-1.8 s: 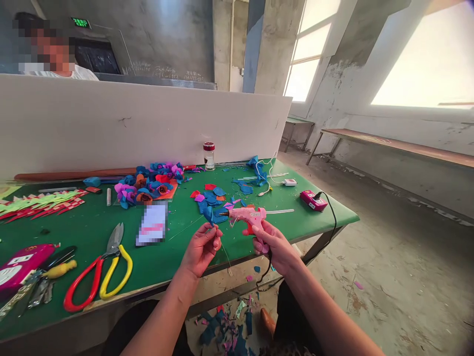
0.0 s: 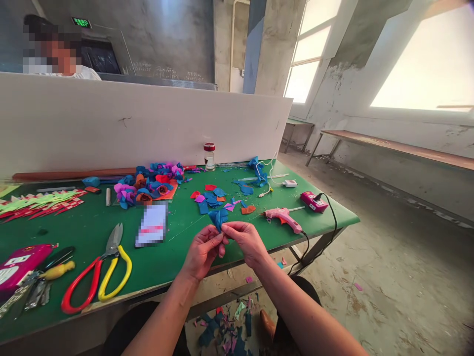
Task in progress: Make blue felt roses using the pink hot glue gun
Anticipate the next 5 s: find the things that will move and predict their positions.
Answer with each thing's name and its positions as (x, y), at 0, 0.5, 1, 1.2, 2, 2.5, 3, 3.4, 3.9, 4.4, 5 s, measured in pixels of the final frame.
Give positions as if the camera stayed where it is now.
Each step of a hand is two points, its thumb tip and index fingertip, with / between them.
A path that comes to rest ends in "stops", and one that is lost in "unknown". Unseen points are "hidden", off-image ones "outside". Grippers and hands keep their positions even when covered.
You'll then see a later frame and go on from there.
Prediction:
blue felt rose on a wire stem: (218, 219) (219, 219) (219, 219) (220, 219) (209, 224) (214, 238) (198, 219) (186, 216) (190, 209) (206, 212) (219, 216)
blue felt petal: hidden hidden hidden hidden hidden (217, 214) (217, 214) (217, 214) (220, 206) (230, 237) (225, 242)
left hand: (224, 236)/(219, 239) (226, 236)/(222, 239) (225, 234)/(223, 237) (227, 238)/(223, 240) (218, 235)/(219, 236) (218, 238)/(220, 241) (211, 235)/(211, 236) (198, 231)/(193, 236) (196, 225)/(195, 227) (225, 230)/(221, 234) (222, 236)/(218, 240)
right hand: (224, 225)/(221, 236) (223, 227)/(220, 233) (220, 227)/(220, 231) (223, 228)/(223, 233) (216, 238)/(216, 229) (218, 241)/(213, 241) (229, 225)/(231, 209) (230, 209)/(230, 211) (225, 204)/(229, 207) (238, 232)/(239, 235) (285, 222)/(293, 223)

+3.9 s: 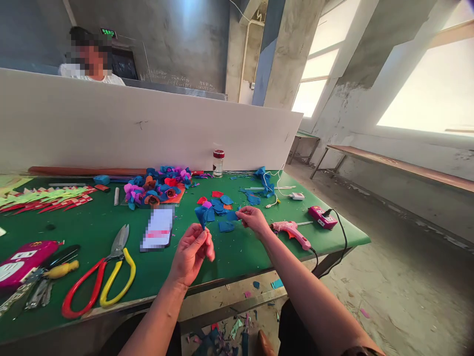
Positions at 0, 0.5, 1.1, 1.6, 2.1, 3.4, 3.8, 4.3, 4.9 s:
pink hot glue gun: (290, 229) (290, 229) (292, 228) (290, 243) (275, 241) (254, 246) stops
blue felt rose on a wire stem: (202, 216) (217, 219) (227, 224) stops
blue felt petal: (231, 215) (244, 248) (235, 253) (230, 256) stops
left hand: (208, 233)/(206, 234) (236, 240)/(230, 244) (229, 246)/(225, 250) stops
right hand: (235, 212)/(238, 216) (249, 243)/(248, 246) (294, 236)/(302, 237) (297, 250)/(290, 253) (282, 251)/(277, 256) (263, 257)/(261, 257) (262, 257)/(262, 258) (262, 256)/(255, 250) (263, 255)/(262, 255)

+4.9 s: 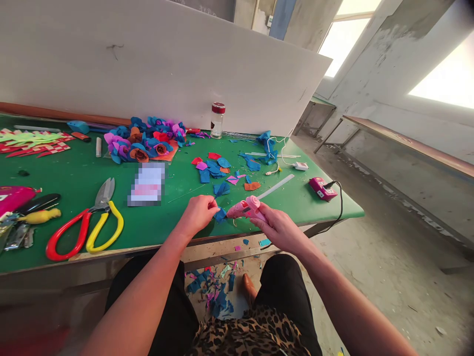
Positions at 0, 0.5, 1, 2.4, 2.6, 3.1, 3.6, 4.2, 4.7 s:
pink hot glue gun: (247, 209) (247, 207) (248, 207) (247, 208) (247, 208) (256, 207) (267, 201) (288, 193) (295, 197)
blue felt rose on a wire stem: (221, 189) (221, 188) (221, 189) (221, 189) (221, 189) (221, 189) (215, 182) (220, 178) (235, 187)
blue felt petal: (220, 215) (221, 214) (221, 213) (220, 213) (221, 214) (220, 216) (220, 212) (230, 211) (236, 223)
left hand: (218, 209)/(217, 213) (218, 209)/(216, 213) (219, 209)/(216, 213) (219, 209)/(217, 213) (219, 209)/(217, 213) (218, 209)/(217, 213) (223, 205)/(215, 206) (229, 204)/(222, 204) (241, 217)/(234, 216)
right hand: (254, 218)/(252, 218) (255, 217)/(248, 211) (256, 217)/(249, 209) (253, 218)/(252, 217) (254, 217)/(252, 215) (259, 213)/(262, 220) (274, 208)/(269, 211) (292, 193)/(289, 200) (237, 217)/(236, 221)

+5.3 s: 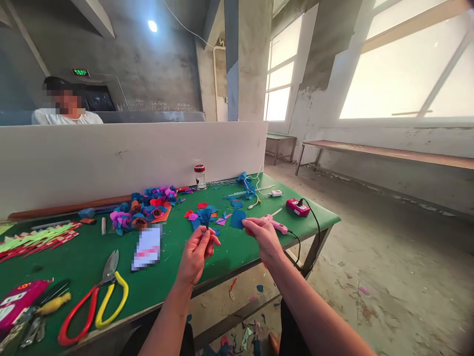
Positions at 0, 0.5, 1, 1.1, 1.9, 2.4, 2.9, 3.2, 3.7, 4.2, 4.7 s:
blue felt rose on a wire stem: (205, 217) (209, 232) (213, 226) (215, 226) (219, 226) (219, 226) (221, 226) (221, 225) (221, 226) stops
blue felt petal: (238, 220) (235, 206) (231, 218) (230, 220) (228, 221) (228, 222) (228, 222) (228, 223) (228, 222) (229, 225) hidden
left hand: (211, 232)/(214, 236) (215, 239)/(218, 235) (222, 239)/(227, 240) (224, 240)/(228, 240) (227, 240)/(231, 240) (227, 240)/(232, 240) (228, 241)/(232, 239) (228, 242)/(232, 240) (228, 241)/(232, 244) (227, 242)/(230, 243) (225, 243)/(228, 241)
right hand: (243, 221)/(242, 228) (241, 212)/(237, 215) (238, 221)/(233, 225) (237, 222)/(231, 225) (234, 225)/(230, 233) (234, 226)/(229, 234) (234, 227)/(229, 235) (234, 227)/(228, 234) (234, 227)/(227, 234) (231, 235)/(228, 226) (228, 236)/(224, 234)

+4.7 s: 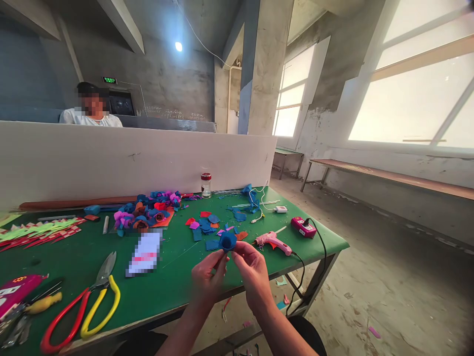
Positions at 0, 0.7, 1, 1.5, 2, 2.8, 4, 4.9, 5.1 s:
blue felt rose on a wire stem: (227, 241) (228, 244) (228, 242) (228, 240) (229, 240) (229, 250) (223, 247) (237, 252) (235, 271)
left hand: (227, 257)/(230, 256) (228, 256)/(231, 262) (230, 255)/(232, 261) (228, 257)/(233, 262) (234, 258)/(236, 259) (227, 259)/(228, 259) (226, 256)/(223, 255) (236, 273)/(235, 266) (241, 285)/(240, 285)
right hand: (232, 251)/(228, 247) (234, 251)/(227, 250) (234, 251)/(228, 252) (227, 255)/(229, 244) (230, 251)/(229, 250) (231, 262)/(234, 262) (230, 263)/(228, 255) (239, 275)/(236, 275) (242, 284)/(238, 286)

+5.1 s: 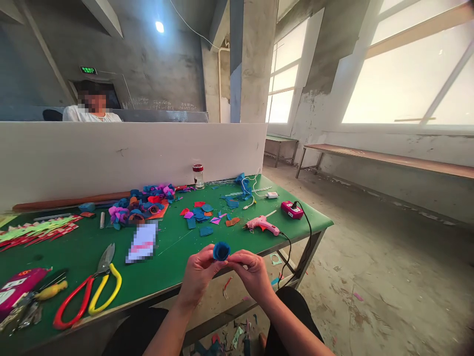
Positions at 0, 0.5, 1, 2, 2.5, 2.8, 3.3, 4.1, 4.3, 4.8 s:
pink hot glue gun: (262, 224) (262, 224) (262, 224) (262, 222) (253, 221) (237, 226) (228, 223) (232, 223) (240, 224) (229, 219)
blue felt rose on a wire stem: (221, 251) (226, 266) (242, 294) (198, 226) (195, 224) (193, 227) (189, 228) (196, 231) (191, 235) (184, 233)
left hand: (227, 262)/(226, 263) (232, 280)/(229, 274) (246, 307)/(242, 298) (206, 239)/(205, 239) (203, 235)/(204, 236) (200, 237)/(200, 239) (197, 239)/(198, 241) (202, 240)/(202, 240) (198, 244)/(199, 246) (190, 239)/(192, 243)
right hand: (228, 262)/(225, 264) (232, 291)/(229, 266) (249, 317)/(243, 323) (267, 225)/(273, 231) (257, 225)/(252, 226) (240, 228)/(234, 234) (227, 226)/(224, 234) (231, 235)/(228, 232) (239, 232)/(236, 227) (228, 224)/(229, 227)

